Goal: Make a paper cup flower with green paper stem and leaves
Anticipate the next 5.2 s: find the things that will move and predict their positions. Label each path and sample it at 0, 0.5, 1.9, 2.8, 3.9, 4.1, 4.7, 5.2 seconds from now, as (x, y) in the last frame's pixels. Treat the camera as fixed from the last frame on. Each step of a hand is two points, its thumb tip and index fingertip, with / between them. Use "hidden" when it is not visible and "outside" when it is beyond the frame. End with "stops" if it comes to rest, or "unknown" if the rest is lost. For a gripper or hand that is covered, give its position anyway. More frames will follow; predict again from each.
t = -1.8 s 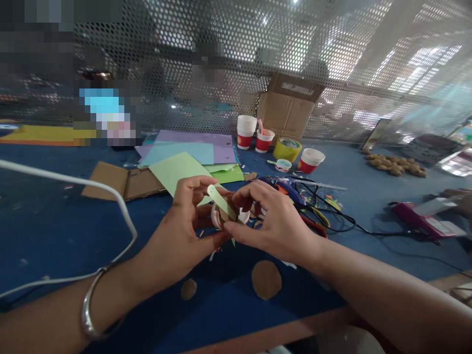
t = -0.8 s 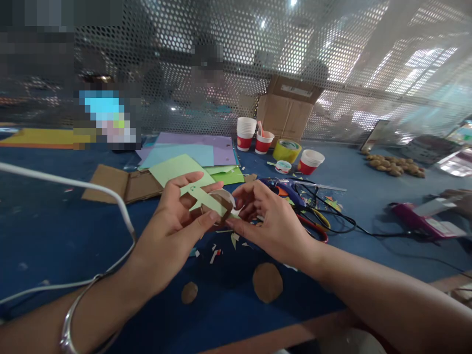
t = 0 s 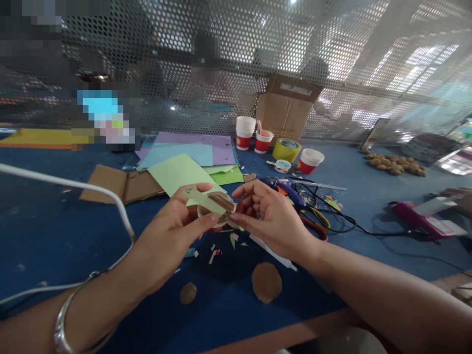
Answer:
paper cup base with green strip: (216, 208) (213, 215) hidden (210, 211) (205, 222) (205, 221) (207, 226) (208, 223)
white cut paper cup bottom: hidden (234, 210) (238, 215) (225, 211) (220, 223) (223, 223) stops
left hand: (226, 207)/(215, 188) (225, 205)/(225, 207) unknown
right hand: (231, 218)/(233, 200) (224, 224)/(225, 208) (238, 223)/(237, 218) (235, 226)/(237, 227) (231, 239)/(222, 209) (237, 238)/(226, 215) (239, 241)/(224, 224) (235, 243)/(220, 219)

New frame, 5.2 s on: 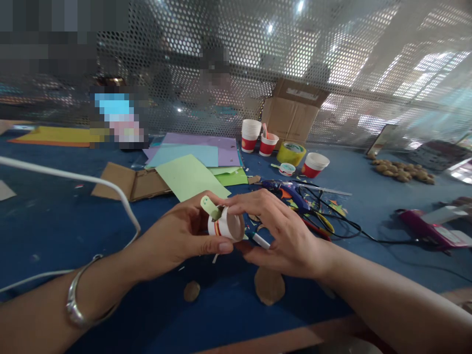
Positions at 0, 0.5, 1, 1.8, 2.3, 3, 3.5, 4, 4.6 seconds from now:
paper cup base with green strip: (215, 221) (215, 223) (220, 222) (222, 226) (222, 226) (224, 227) (224, 227) (219, 211) (217, 212)
white cut paper cup bottom: (232, 223) (228, 223) (231, 222) (231, 225) (230, 223) (231, 224) (225, 218) (217, 202) (215, 203)
left hand: (237, 245)/(232, 215) (232, 219)/(238, 225) (236, 216)/(240, 228) (236, 210)/(240, 232) (235, 207)/(235, 233) (233, 207)/(236, 241) (238, 214)/(242, 212) (221, 192)/(229, 184) (220, 191)/(228, 189)
right hand: (241, 242)/(227, 217) (235, 243)/(226, 209) (239, 237)/(228, 209) (228, 245)/(229, 211) (229, 239)/(226, 209) (225, 243)/(228, 211) (239, 213)/(241, 201) (223, 232)/(233, 234) (231, 236)/(240, 241)

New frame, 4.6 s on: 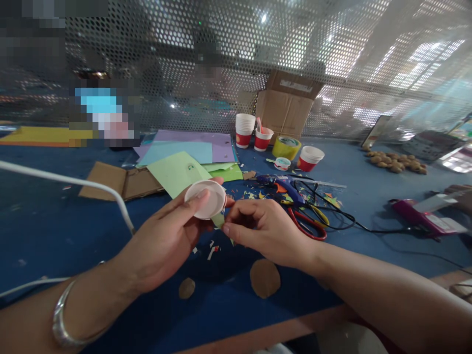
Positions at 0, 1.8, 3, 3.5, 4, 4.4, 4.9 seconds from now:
paper cup base with green strip: (207, 209) (222, 225) (214, 241) (213, 245) (209, 230) stops
white cut paper cup bottom: (205, 200) (223, 224) (218, 237) (218, 241) (219, 227) stops
right hand: (223, 233)/(232, 237) (243, 215)/(228, 209) (239, 225)/(221, 222) (236, 228)/(220, 227) (214, 249)/(220, 213) (214, 244)/(221, 216) (212, 246)/(218, 213)

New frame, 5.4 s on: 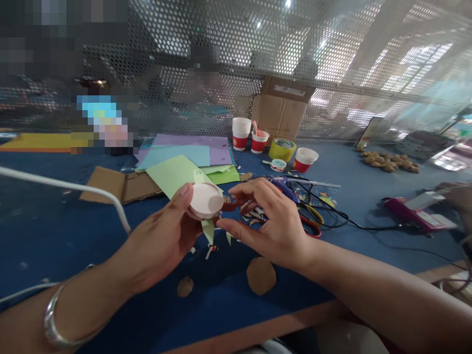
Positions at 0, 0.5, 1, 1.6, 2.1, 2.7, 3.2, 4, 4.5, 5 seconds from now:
paper cup base with green strip: (206, 212) (205, 216) (204, 217) (209, 222) (211, 223) (210, 219) (212, 215) (213, 220) (214, 229) (217, 232)
white cut paper cup bottom: (206, 201) (207, 204) (207, 207) (211, 215) (211, 216) (220, 223) (220, 220) (214, 228) (214, 236) (217, 239)
left hand: (197, 182)/(215, 189) (198, 185)/(218, 197) (199, 183)/(218, 204) (204, 200)/(218, 217) (204, 205)/(230, 205) (234, 244)/(233, 204) (222, 235)/(233, 212) (218, 236)/(232, 197) (218, 239)/(230, 198) unknown
right hand: (217, 227)/(229, 197) (223, 228)/(223, 228) (215, 240)/(221, 225) (224, 230)/(226, 237) (223, 239)/(225, 243) (233, 215)/(225, 208) (235, 211)/(229, 208) (227, 227)/(224, 219) (228, 230)/(226, 231) (233, 231)/(232, 234)

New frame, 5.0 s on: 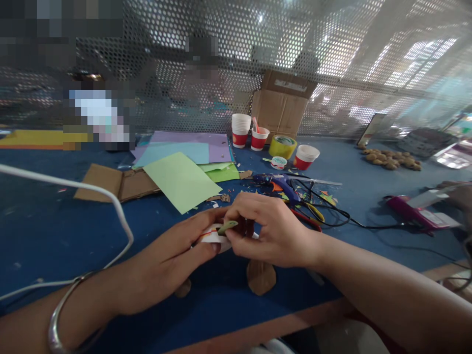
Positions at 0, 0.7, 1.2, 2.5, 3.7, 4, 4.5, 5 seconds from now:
paper cup base with green strip: (215, 232) (209, 232) (208, 227) (217, 221) (212, 214) (213, 217) (215, 212) (216, 221)
white cut paper cup bottom: (215, 240) (209, 222) (213, 220) (218, 215) (215, 223) (215, 227) (215, 221) (215, 228)
right hand: (232, 232)/(231, 235) (222, 218)/(223, 204) (215, 229)/(220, 209) (223, 213)/(221, 198) (230, 221)/(222, 217) (231, 224)/(222, 222) (235, 218)/(227, 216) (231, 222)/(227, 220)

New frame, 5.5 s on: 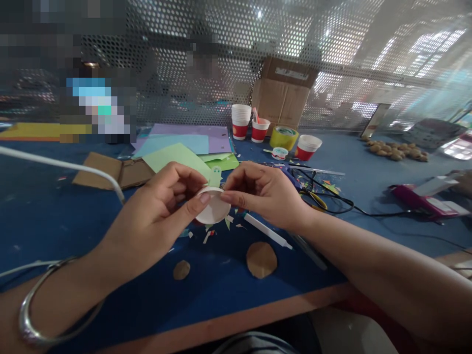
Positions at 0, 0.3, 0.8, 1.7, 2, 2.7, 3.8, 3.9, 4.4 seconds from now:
paper cup base with green strip: (212, 206) (214, 213) (211, 211) (222, 222) (221, 221) (222, 227) stops
white cut paper cup bottom: (212, 206) (214, 209) (211, 205) (222, 216) (221, 216) (222, 219) stops
left hand: (215, 195)/(204, 184) (220, 198)/(213, 192) (221, 202)/(217, 199) (226, 221)/(211, 200) (223, 219)/(206, 212) (197, 193)/(193, 196) unknown
right hand: (216, 203)/(228, 195) (217, 207)/(232, 191) (222, 192)/(232, 193) (253, 199)/(267, 202) (279, 171)/(284, 177) (254, 196)/(252, 199) (291, 152)/(293, 157) (292, 151)/(294, 156) (284, 155)/(290, 161)

